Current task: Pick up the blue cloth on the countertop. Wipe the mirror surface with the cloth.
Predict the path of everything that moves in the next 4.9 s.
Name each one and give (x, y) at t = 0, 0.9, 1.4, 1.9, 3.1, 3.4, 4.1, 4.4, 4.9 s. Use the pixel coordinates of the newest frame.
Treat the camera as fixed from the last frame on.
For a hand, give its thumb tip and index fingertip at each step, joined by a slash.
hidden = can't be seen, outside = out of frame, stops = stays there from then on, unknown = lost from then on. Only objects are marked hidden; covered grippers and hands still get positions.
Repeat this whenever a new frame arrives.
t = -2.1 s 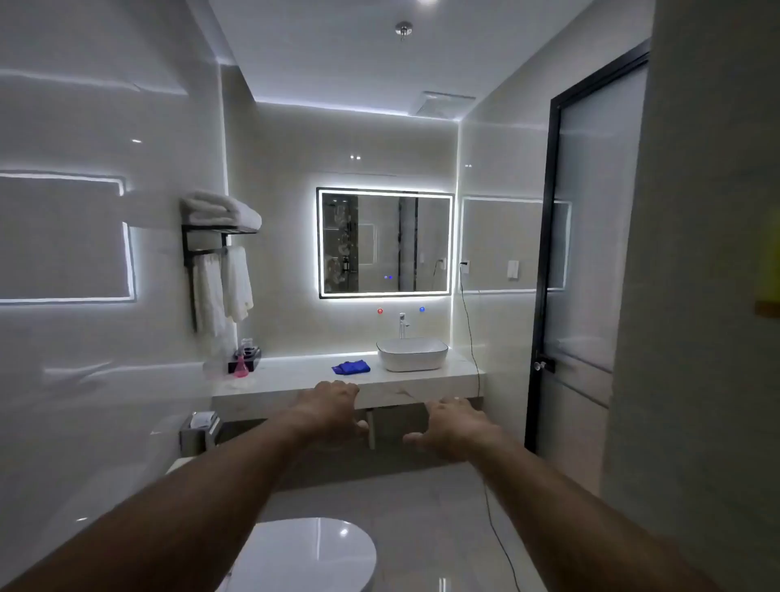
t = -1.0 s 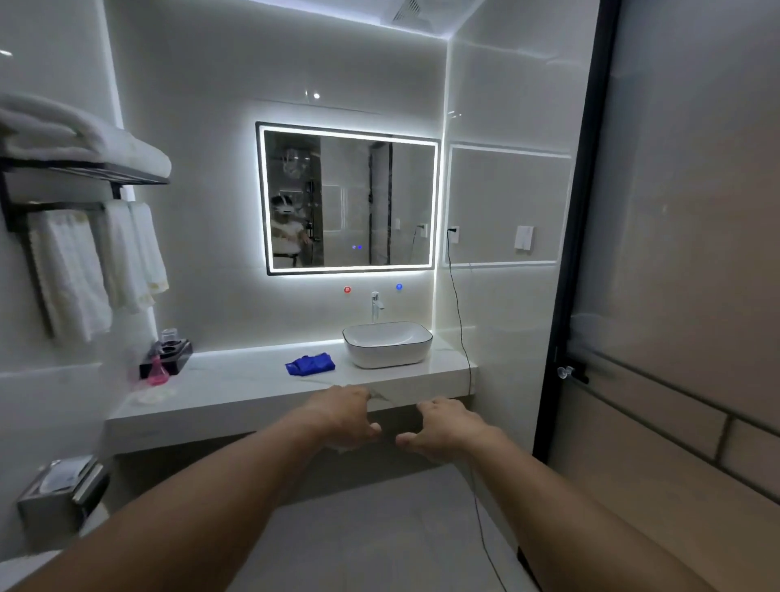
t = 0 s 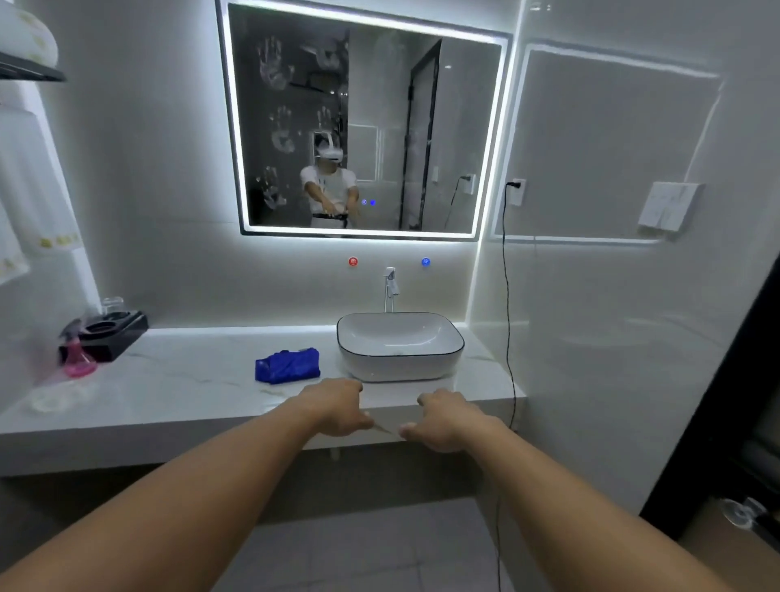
blue cloth: (288, 366) (288, 366) (288, 366) (288, 366) (289, 318) (281, 266) (261, 216) (259, 214) (263, 220)
left hand: (373, 417)/(363, 386) (307, 327)/(297, 319) (279, 313)/(273, 304) (284, 326)/(278, 322) (284, 320)/(286, 315) (278, 266)/(273, 263) (256, 211)/(251, 206) (254, 207)/(251, 204) (240, 192)/(240, 177)
right hand: (398, 428)/(421, 402) (327, 325)/(332, 317) (290, 315)/(299, 309) (293, 342)/(298, 339) (300, 310)/(299, 309) (298, 262)/(299, 263) (278, 215)/(281, 206) (252, 227)/(263, 210) (256, 233)/(259, 214)

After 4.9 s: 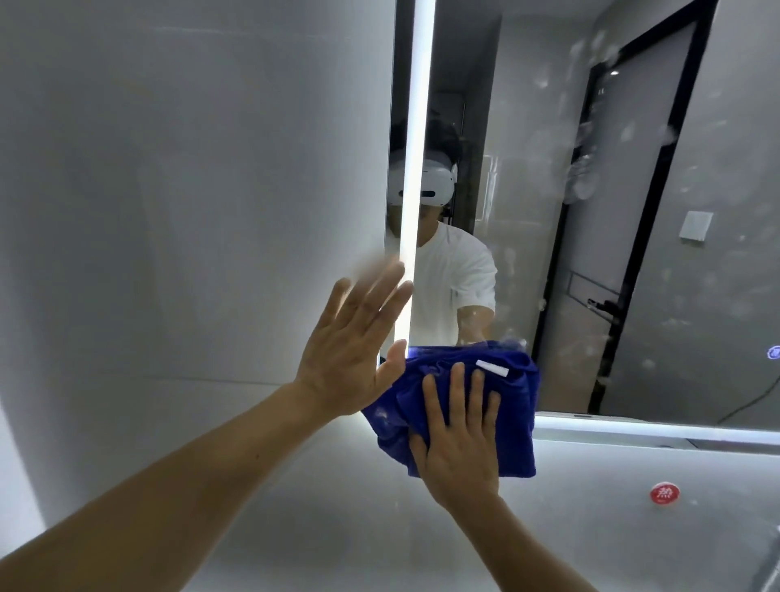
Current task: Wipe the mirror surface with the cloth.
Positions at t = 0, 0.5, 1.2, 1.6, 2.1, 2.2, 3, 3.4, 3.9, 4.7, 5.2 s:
blue cloth: (457, 406) (459, 284) (478, 292) (442, 320) (487, 281) (485, 215) (509, 169) (491, 238) (530, 62) outside (519, 104)
left hand: (405, 331)/(406, 280) (374, 268)/(364, 219) (371, 245)/(352, 190) (367, 237)/(350, 181) (370, 228)/(349, 165) (365, 213)/(344, 149) (395, 142)/(373, 74) (406, 131)/(387, 66) (397, 61)/outside outside outside
right hand: (419, 421)/(434, 370) (404, 290)/(423, 235) (429, 308)/(432, 258) (392, 341)/(397, 292) (437, 299)/(442, 245) (434, 225)/(447, 164) (470, 167)/(492, 97) (438, 253)/(448, 200) (482, 62)/outside outside (461, 121)/(461, 88)

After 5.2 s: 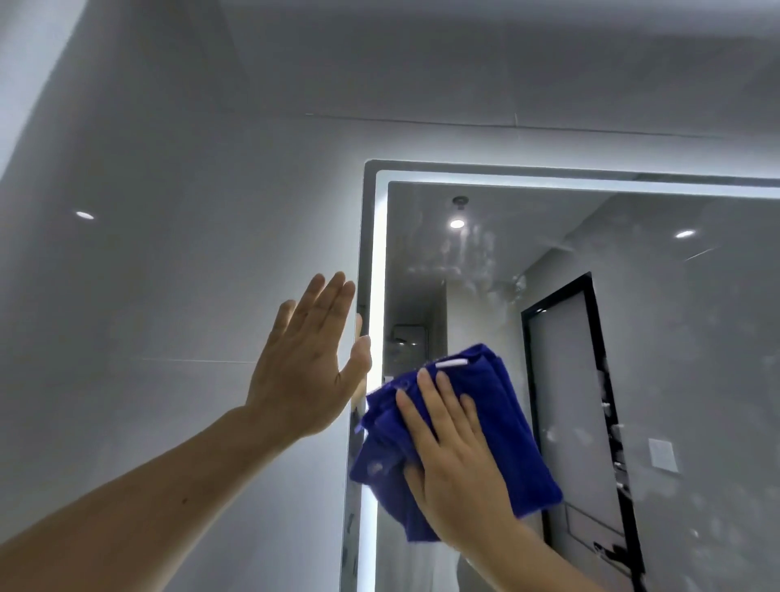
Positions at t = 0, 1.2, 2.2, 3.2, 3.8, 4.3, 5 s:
blue cloth: (451, 442) (465, 360) (462, 231) (461, 227) (457, 449) (429, 275) (446, 457)
left hand: (366, 332)/(352, 274) (370, 276)/(356, 225) (351, 226)/(331, 178) (361, 236)/(345, 186) (379, 284)/(363, 230) (358, 287)/(343, 235) (341, 320)/(328, 262)
right hand: (409, 438)/(408, 403) (426, 355)/(425, 309) (430, 218)/(432, 178) (435, 208)/(442, 168) (407, 457)/(403, 419) (396, 262)/(399, 220) (406, 473)/(390, 429)

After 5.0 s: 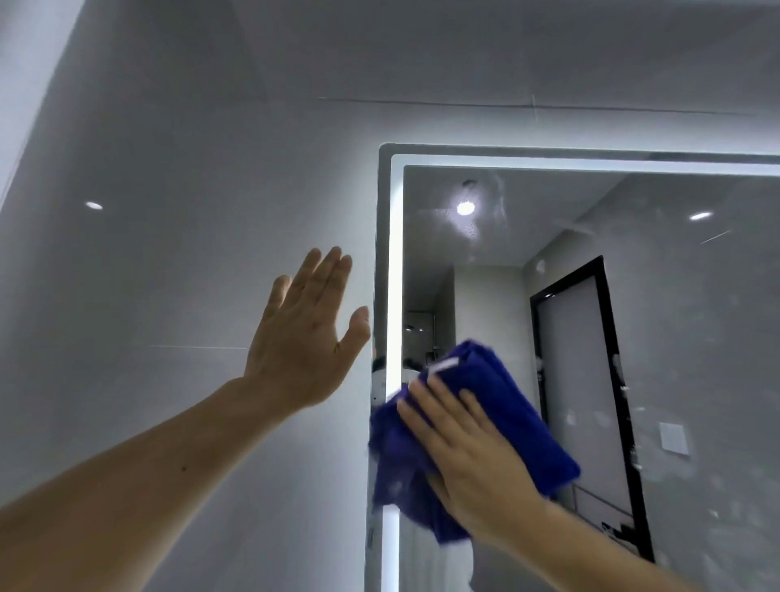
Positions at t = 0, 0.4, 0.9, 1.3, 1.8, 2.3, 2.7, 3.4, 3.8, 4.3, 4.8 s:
blue cloth: (467, 439) (450, 388) outside outside outside (569, 579) outside outside outside outside outside
left hand: (365, 305)/(348, 247) (371, 350)/(356, 298) (387, 397)/(372, 339) (392, 389)/(375, 333) (420, 404)/(398, 345) (436, 450)/(416, 390) (459, 496)/(443, 432) (474, 478)/(441, 414) (458, 499)/(439, 435) (431, 499)/(406, 429) (458, 493)/(433, 425)
right hand: (428, 455)/(410, 412) (404, 382)/(411, 333) outside outside outside (522, 578)/(528, 511) outside outside/(490, 557) outside outside outside

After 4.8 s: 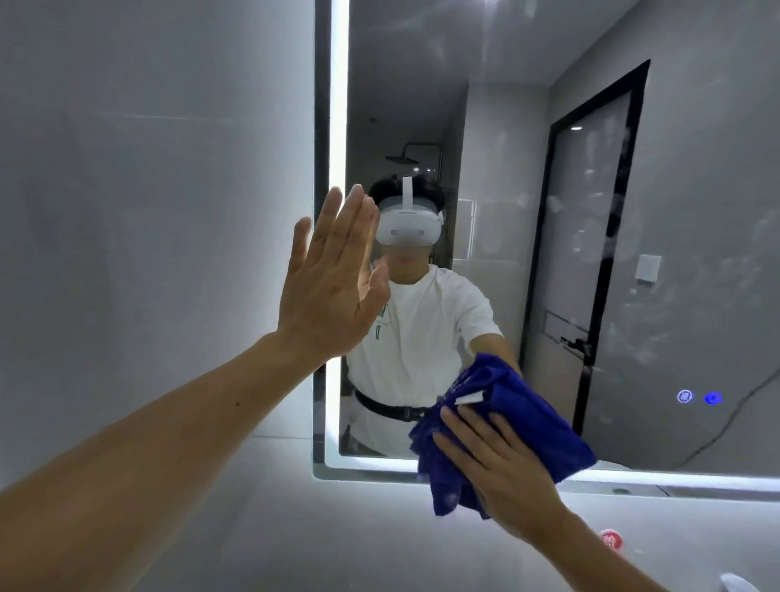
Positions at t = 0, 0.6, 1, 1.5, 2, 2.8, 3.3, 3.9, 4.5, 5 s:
blue cloth: (497, 436) (438, 468) (424, 388) (498, 359) (468, 365) (483, 337) (493, 195) (529, 121) (541, 151) (448, 127)
left hand: (387, 256)/(369, 196) (352, 262)/(332, 199) (362, 259)/(343, 197) (401, 231)/(383, 166) (406, 190)/(387, 120) (412, 153)/(389, 85) (412, 115)/(395, 39) (392, 99)/(372, 33) (392, 58)/outside (387, 32)/outside
right hand: (482, 490)/(444, 427) (429, 520)/(387, 475) (388, 425)/(375, 367) (457, 369)/(450, 324) (427, 380)/(417, 335) (445, 354)/(431, 309) (441, 186)/(458, 135) (491, 95)/(512, 40) (492, 154)/(489, 100) (353, 157)/(382, 80)

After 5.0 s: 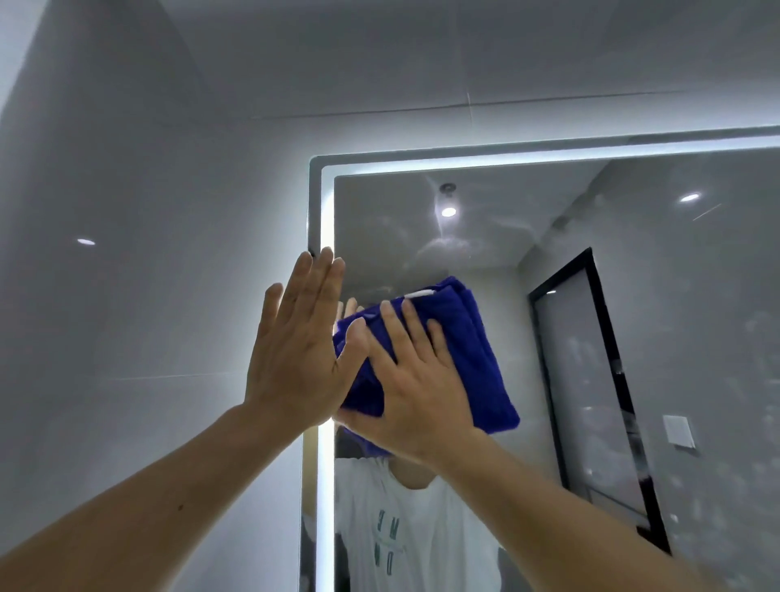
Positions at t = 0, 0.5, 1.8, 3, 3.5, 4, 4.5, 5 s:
blue cloth: (427, 364) (467, 322) (448, 350) (422, 299) (494, 271) (455, 349) (458, 194) (450, 298)
left hand: (361, 315)/(340, 257) (350, 314)/(332, 253) (352, 347)/(336, 289) (332, 324)/(316, 267) (353, 310)/(340, 250) (357, 293)/(340, 235) (348, 248)/(331, 189) (353, 250)/(335, 199)
right hand: (340, 403)/(363, 331) (423, 312)/(434, 268) (423, 332)/(428, 288) (365, 295)/(381, 256) (459, 245)/(470, 215) (410, 369)/(397, 337) (422, 172)/(427, 143) (413, 299)/(401, 260)

